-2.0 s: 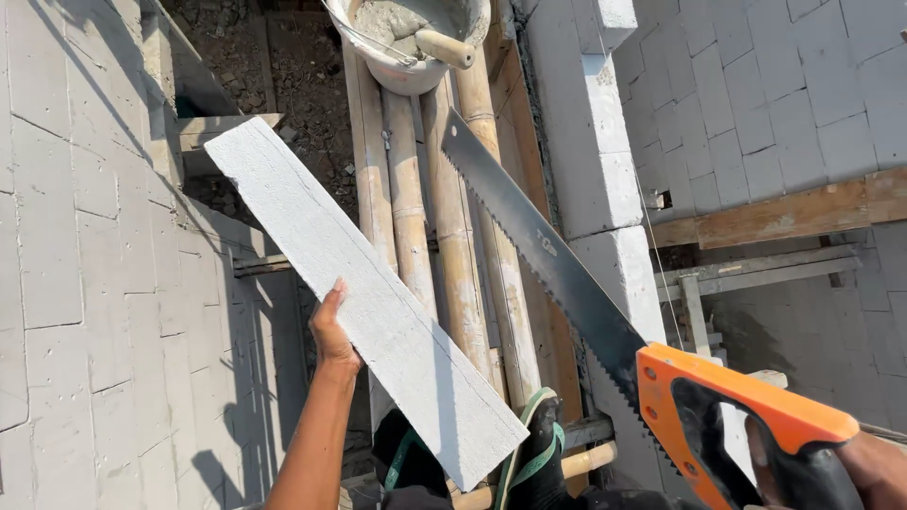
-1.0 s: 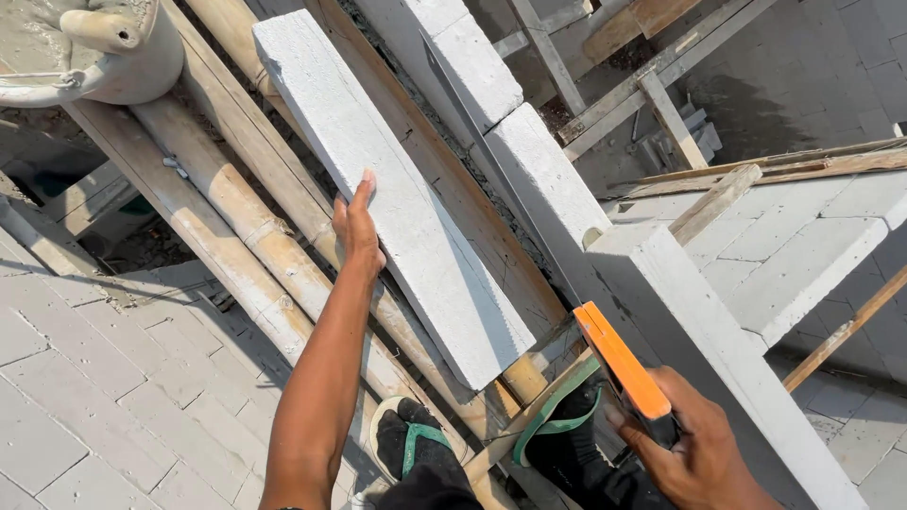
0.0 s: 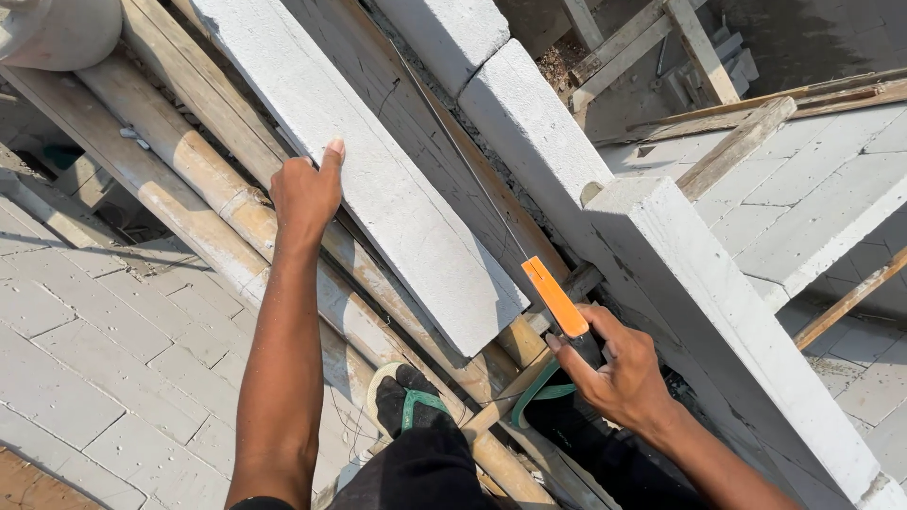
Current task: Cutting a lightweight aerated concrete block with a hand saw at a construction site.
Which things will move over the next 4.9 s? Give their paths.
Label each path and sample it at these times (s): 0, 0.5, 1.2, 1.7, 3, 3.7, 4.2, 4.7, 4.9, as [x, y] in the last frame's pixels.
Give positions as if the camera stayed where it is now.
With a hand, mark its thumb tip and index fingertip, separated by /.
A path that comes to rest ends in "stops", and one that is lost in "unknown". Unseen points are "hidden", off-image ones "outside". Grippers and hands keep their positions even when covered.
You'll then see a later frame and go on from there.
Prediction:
long white aerated concrete block: [366, 163] [360, 176] [364, 176] [358, 165] [368, 185] [358, 181] [364, 175] [362, 175] [370, 181]
hand saw with orange handle: [507, 229] [474, 199] [392, 115] [312, 51] outside [330, 94] [347, 104] [339, 99] [267, 7]
left hand: [338, 145]/[319, 183] [331, 149]/[289, 148] [308, 113]/[275, 119] [309, 118]/[277, 133] [310, 121]/[275, 129] [298, 113]/[261, 125] [309, 109]/[267, 118] [310, 113]/[269, 123] [314, 116]/[277, 126]
right hand: [554, 347]/[563, 319] [537, 331]/[546, 294] [468, 239]/[477, 191] [401, 153]/[406, 110] [336, 103]/[335, 56] [396, 181]/[395, 131] [407, 182]/[413, 141] [403, 185]/[405, 144] [350, 121]/[355, 76]

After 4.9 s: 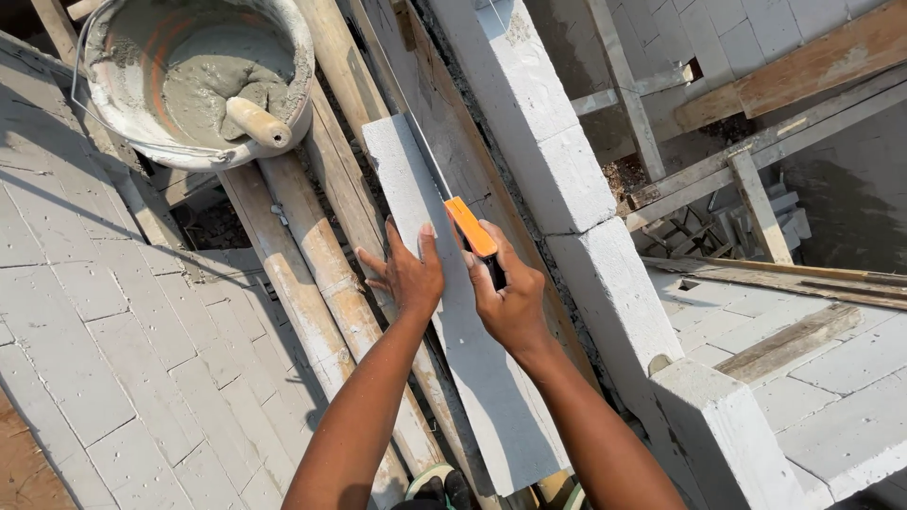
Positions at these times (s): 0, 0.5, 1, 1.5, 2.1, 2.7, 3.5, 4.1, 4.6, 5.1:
long white aerated concrete block: [458, 297] [453, 295] [449, 295] [451, 298] [447, 297] [434, 320] [443, 296] [460, 305] stops
hand saw with orange handle: [438, 173] [448, 209] [471, 258] [484, 294] [467, 251] [429, 163] [471, 259] [430, 171] [422, 162] [418, 159]
right hand: [478, 281]/[494, 244] [494, 317]/[508, 281] [510, 367]/[526, 331] [512, 387]/[529, 353] [485, 357]/[506, 314] [459, 268]/[469, 226] [509, 344]/[511, 311] [487, 261]/[495, 224] [475, 244]/[481, 209] [474, 244]/[480, 211]

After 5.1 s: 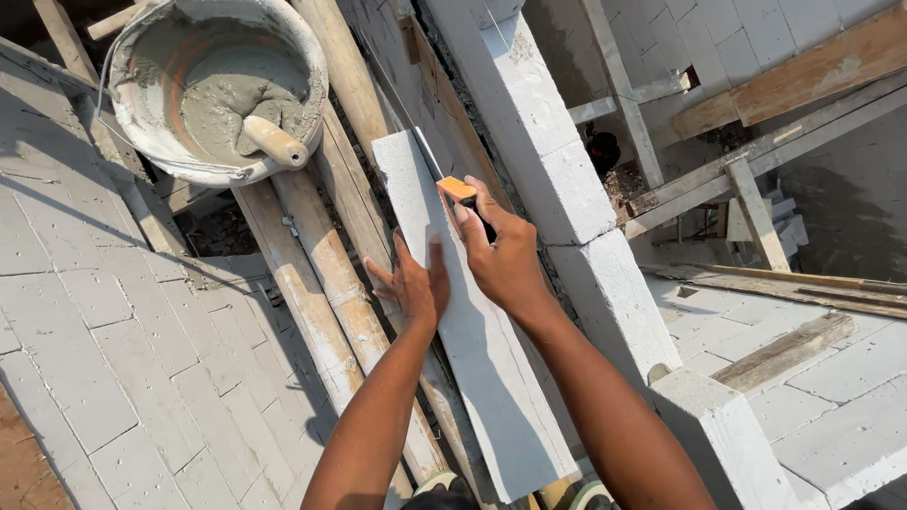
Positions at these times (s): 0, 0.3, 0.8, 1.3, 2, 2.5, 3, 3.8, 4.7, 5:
long white aerated concrete block: [465, 309] [452, 298] [461, 298] [463, 299] [452, 285] [455, 292] [464, 316] [458, 309] [452, 311] [445, 308]
hand saw with orange handle: [429, 156] [482, 273] [470, 243] [469, 239] [527, 364] [509, 328] [481, 274] [474, 229] [471, 260] [464, 240]
right hand: [484, 241]/[490, 208] [535, 359]/[542, 321] [525, 342]/[531, 304] [527, 353]/[533, 319] [587, 471]/[593, 440] [569, 447]/[575, 414] [531, 392]/[543, 358] [505, 317]/[515, 270] [496, 342]/[508, 297] [492, 331]/[505, 286]

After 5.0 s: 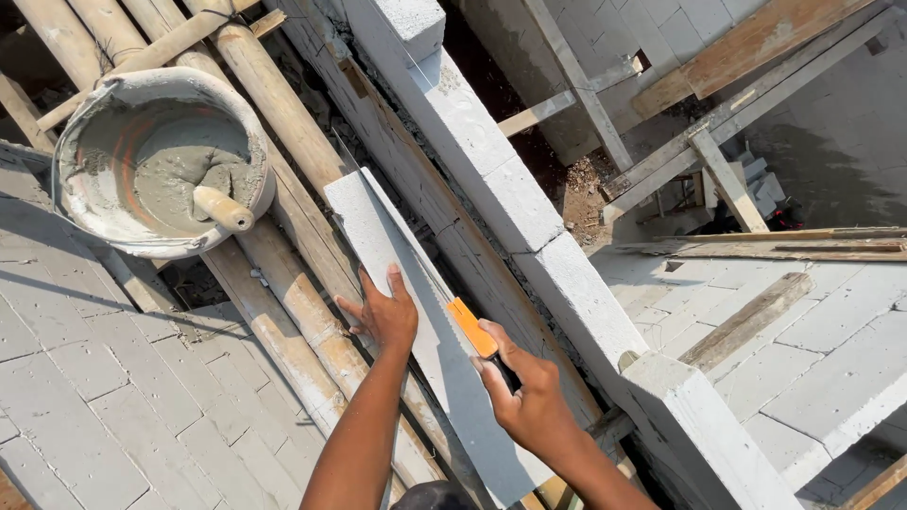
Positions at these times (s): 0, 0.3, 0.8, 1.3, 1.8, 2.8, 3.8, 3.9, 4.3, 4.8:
long white aerated concrete block: [434, 331] [443, 342] [439, 330] [427, 337] [425, 349] [429, 331] [435, 334] [438, 336] [440, 328] [445, 333]
hand saw with orange handle: [432, 272] [402, 228] [446, 171] [459, 257] [419, 214] [441, 250] [450, 283] [407, 222] [425, 249] [406, 224]
right hand: [474, 352]/[479, 307] [447, 286]/[451, 247] [481, 221]/[475, 194] [497, 340]/[504, 295] [453, 284]/[453, 250] [484, 312]/[479, 278] [496, 352]/[494, 311] [455, 294]/[455, 258] [476, 334]/[481, 295] [456, 303]/[460, 267]

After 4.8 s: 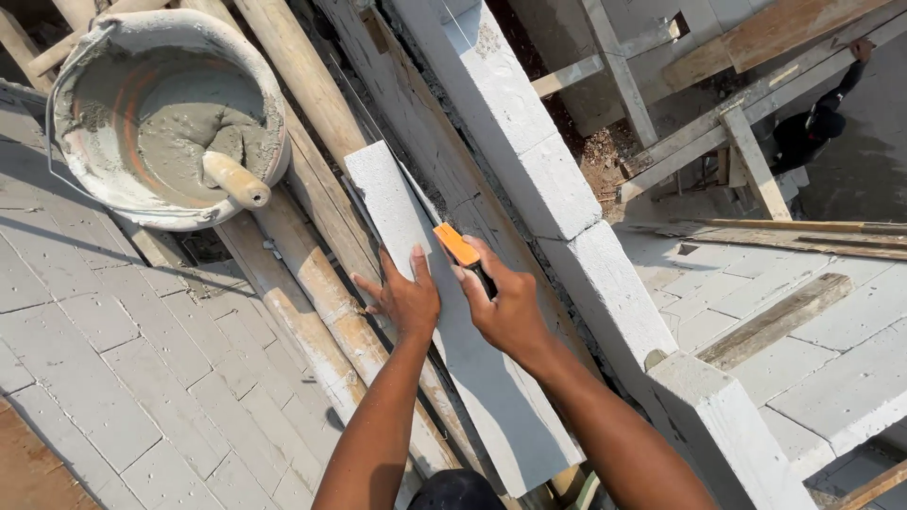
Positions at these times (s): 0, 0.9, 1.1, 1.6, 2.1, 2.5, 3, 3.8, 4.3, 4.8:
long white aerated concrete block: [455, 315] [435, 323] [424, 295] [427, 293] [443, 308] [446, 306] [445, 307] [436, 315] [453, 301] [453, 299]
hand saw with orange handle: [424, 201] [443, 219] [500, 311] [495, 325] [442, 249] [471, 284] [431, 234] [472, 293] [454, 270] [462, 252]
left hand: [415, 250]/[377, 247] [414, 246]/[374, 239] [396, 239]/[355, 245] [407, 251]/[366, 257] [401, 253]/[362, 255] [415, 253]/[377, 247] [406, 253]/[368, 250] [404, 245]/[368, 245] [414, 251]/[378, 252] [424, 250]/[386, 243]
right hand: [472, 289]/[479, 252] [472, 314]/[486, 268] [530, 406]/[536, 353] [535, 411]/[545, 371] [493, 346]/[498, 309] [519, 355]/[524, 319] [474, 318]/[482, 285] [501, 375]/[512, 328] [513, 357]/[517, 318] [530, 325]/[532, 292]

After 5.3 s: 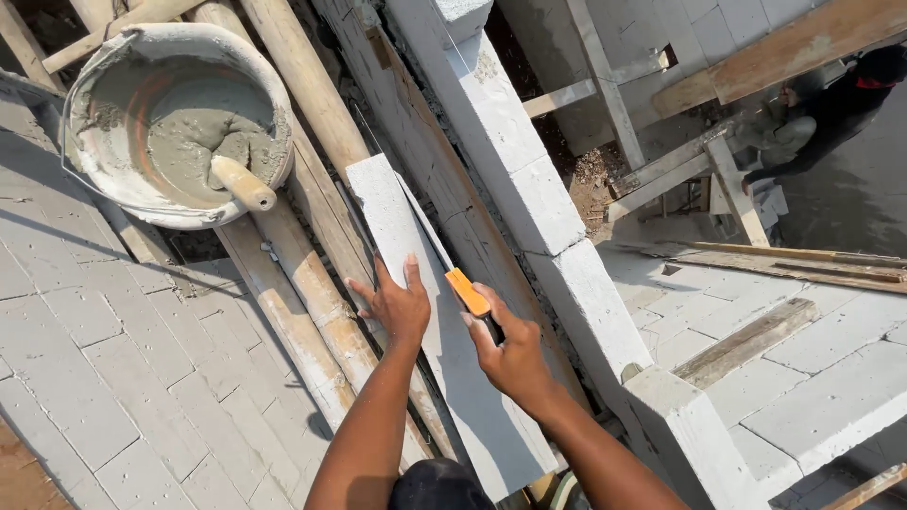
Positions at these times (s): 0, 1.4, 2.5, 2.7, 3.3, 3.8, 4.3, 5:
long white aerated concrete block: [445, 323] [442, 312] [419, 316] [428, 320] [426, 324] [425, 309] [430, 303] [434, 301]
hand saw with orange handle: [435, 244] [485, 208] [493, 295] [444, 224] [470, 291] [508, 366] [511, 377] [488, 337]
right hand: [480, 342]/[488, 304] [526, 269]/[525, 238] [519, 379]/[523, 326] [469, 310]/[475, 274] [498, 375]/[511, 327] [544, 474]/[558, 427] [560, 481]/[570, 440] [538, 447]/[548, 411]

